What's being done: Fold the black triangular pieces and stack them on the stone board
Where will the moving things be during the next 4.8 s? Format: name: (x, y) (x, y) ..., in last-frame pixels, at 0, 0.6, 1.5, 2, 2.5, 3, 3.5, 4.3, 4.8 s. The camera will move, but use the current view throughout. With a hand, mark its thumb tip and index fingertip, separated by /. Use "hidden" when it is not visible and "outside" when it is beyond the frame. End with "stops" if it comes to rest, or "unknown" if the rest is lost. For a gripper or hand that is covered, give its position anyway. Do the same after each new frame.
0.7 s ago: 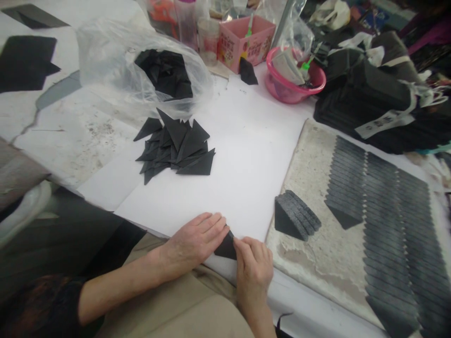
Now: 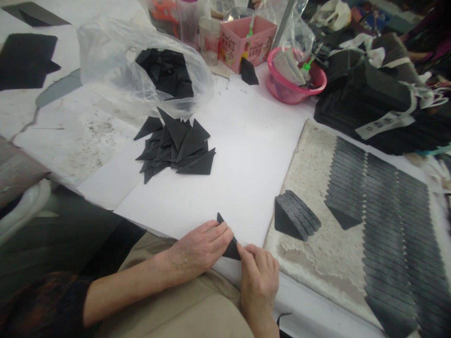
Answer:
black triangular piece: (230, 244) (230, 242) (226, 232) (225, 230) (225, 230) (224, 229) (225, 230) (233, 243) (234, 269)
left hand: (225, 246)/(234, 237) (228, 251)/(238, 242) (236, 259)/(245, 253) (235, 260)/(246, 254) (234, 262)/(247, 256) (235, 264)/(247, 256) (233, 263)/(247, 256) (227, 251)/(236, 246) (243, 262)/(238, 267)
right hand: (245, 256)/(238, 246) (250, 264)/(243, 253) (253, 268)/(248, 262) (254, 269)/(250, 263) (254, 269)/(249, 262) (256, 274)/(248, 262) (254, 276)/(252, 263) (246, 261)/(249, 264) (249, 268)/(246, 267)

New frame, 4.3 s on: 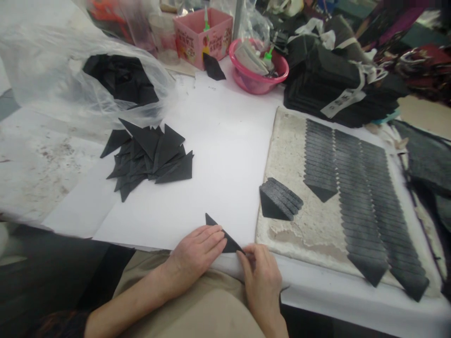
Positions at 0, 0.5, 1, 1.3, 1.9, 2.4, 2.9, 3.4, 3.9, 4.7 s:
black triangular piece: (225, 239) (228, 263) (225, 264) (223, 266) (215, 231) hidden hidden hidden hidden hidden
black triangular piece: (271, 207) (271, 207) (271, 207) (271, 207) (271, 207) (272, 205) (270, 203) (254, 241) (239, 252) (234, 254)
left hand: (220, 248)/(228, 241) (236, 255)/(232, 260) (227, 255)/(224, 261) (222, 254)/(219, 261) (186, 216)/(191, 219) (180, 205)/(180, 195) (254, 234)/(261, 233) (227, 221)/(229, 218) (226, 244)/(227, 245) (224, 239)/(231, 232)
right hand: (241, 252)/(244, 255) (243, 259)/(240, 258) (246, 253)/(244, 253) (238, 253)/(241, 264) (255, 229)/(250, 226) (282, 204)/(290, 201) (272, 209)/(277, 209) (264, 241)/(264, 242) (248, 261)/(251, 253) (241, 249)/(234, 234)

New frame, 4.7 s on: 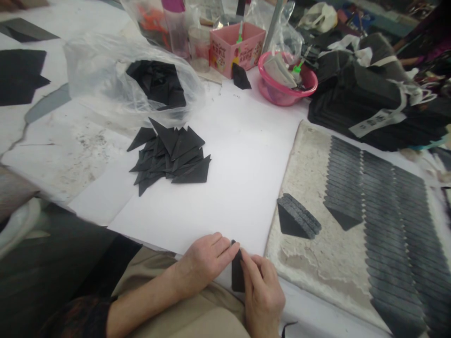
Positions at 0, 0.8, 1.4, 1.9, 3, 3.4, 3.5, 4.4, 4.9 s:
black triangular piece: (238, 270) (237, 271) (236, 271) (236, 270) (230, 264) stops
left hand: (231, 253)/(239, 246) (232, 253)/(233, 253) (230, 253)/(236, 246) (230, 253)/(235, 247) (222, 247)/(228, 238) (221, 253)/(230, 245) (221, 254)/(232, 247) (220, 250)/(231, 243) (222, 254)/(232, 246)
right hand: (247, 267)/(242, 249) (246, 267)/(240, 251) (246, 266)/(238, 251) (246, 268)/(239, 250) (242, 259)/(236, 249) (242, 260)/(236, 248) (241, 259)/(235, 247) (239, 257)/(235, 249) (246, 267)/(238, 256)

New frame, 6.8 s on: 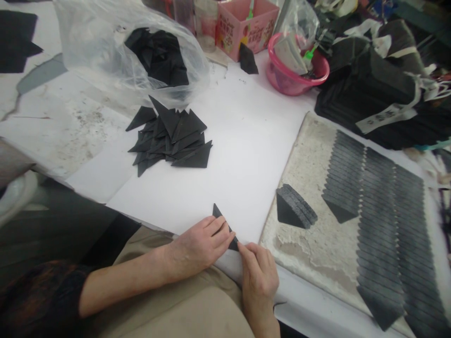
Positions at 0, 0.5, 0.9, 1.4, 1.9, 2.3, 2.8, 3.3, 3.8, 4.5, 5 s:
black triangular piece: (227, 232) (222, 222) (221, 221) (221, 220) (221, 219) (221, 220) (219, 220) (223, 224) (224, 224) (230, 252) (231, 230)
left hand: (225, 243)/(235, 235) (229, 247)/(238, 240) (232, 249)/(240, 245) (231, 252)/(242, 245) (231, 253)/(242, 246) (231, 253)/(243, 246) (231, 255)/(243, 247) (227, 253)/(238, 246) (228, 248)/(237, 242) (222, 237)/(216, 244) (205, 214)/(194, 224)
right hand: (244, 253)/(238, 245) (246, 256)/(241, 250) (246, 257)/(244, 251) (248, 259)/(244, 251) (249, 261)/(244, 251) (249, 261)/(244, 254) (253, 264)/(245, 251) (245, 257)/(246, 254) (245, 258)/(244, 258) (261, 255)/(255, 266) (276, 239)/(264, 245)

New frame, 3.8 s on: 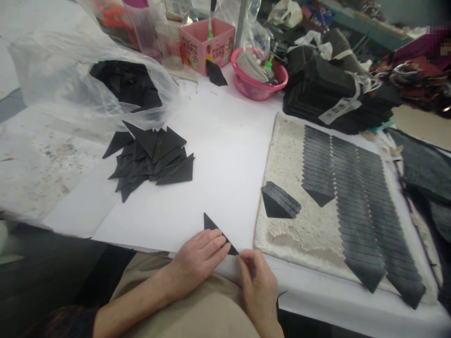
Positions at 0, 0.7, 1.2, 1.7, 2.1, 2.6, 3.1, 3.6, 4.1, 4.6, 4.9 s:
black triangular piece: (217, 231) (226, 256) (224, 235) hidden hidden hidden hidden hidden hidden hidden hidden
black triangular piece: (273, 207) (273, 207) (273, 207) (273, 205) (264, 237) (236, 252) (232, 252) (230, 255) stops
left hand: (223, 253)/(232, 245) (217, 244)/(212, 252) (197, 225)/(188, 237) (176, 207)/(177, 207) (214, 235)/(216, 230) (227, 246)/(227, 243) (222, 237)/(229, 230) (223, 235)/(228, 232) (220, 239)/(225, 235) (218, 240)/(223, 236) (218, 240)/(223, 237)
right hand: (242, 258)/(241, 259) (254, 252)/(251, 263) (265, 234)/(257, 242) (278, 205)/(283, 203) (263, 242)/(264, 237) (238, 256)/(243, 241) (239, 248)/(236, 243) (239, 251)/(234, 243) (239, 254)/(231, 242) stops

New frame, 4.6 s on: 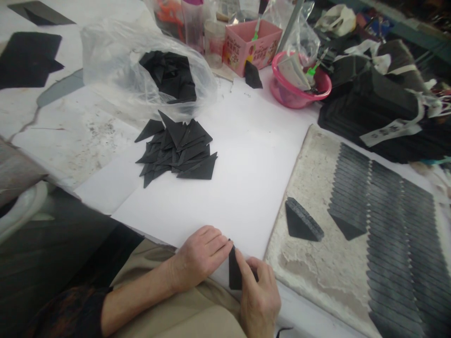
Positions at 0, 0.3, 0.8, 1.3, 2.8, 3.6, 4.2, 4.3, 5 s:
black triangular piece: (235, 269) (235, 269) (235, 269) (234, 269) (230, 263) (232, 267) (236, 269) (236, 270) (232, 259)
left hand: (228, 250)/(233, 247) (228, 251)/(233, 248) (227, 250)/(232, 247) (226, 250)/(230, 246) (219, 250)/(232, 242) (221, 257)/(235, 249) (229, 261)/(240, 254) (229, 262)/(240, 254) (228, 260)/(237, 252)
right hand: (246, 272)/(238, 252) (247, 271)/(238, 252) (246, 271)/(237, 252) (246, 271)/(237, 251) (244, 267)/(237, 254) (247, 274)/(242, 263) (249, 275)/(244, 264) (249, 277)/(246, 265) (247, 268)/(241, 260)

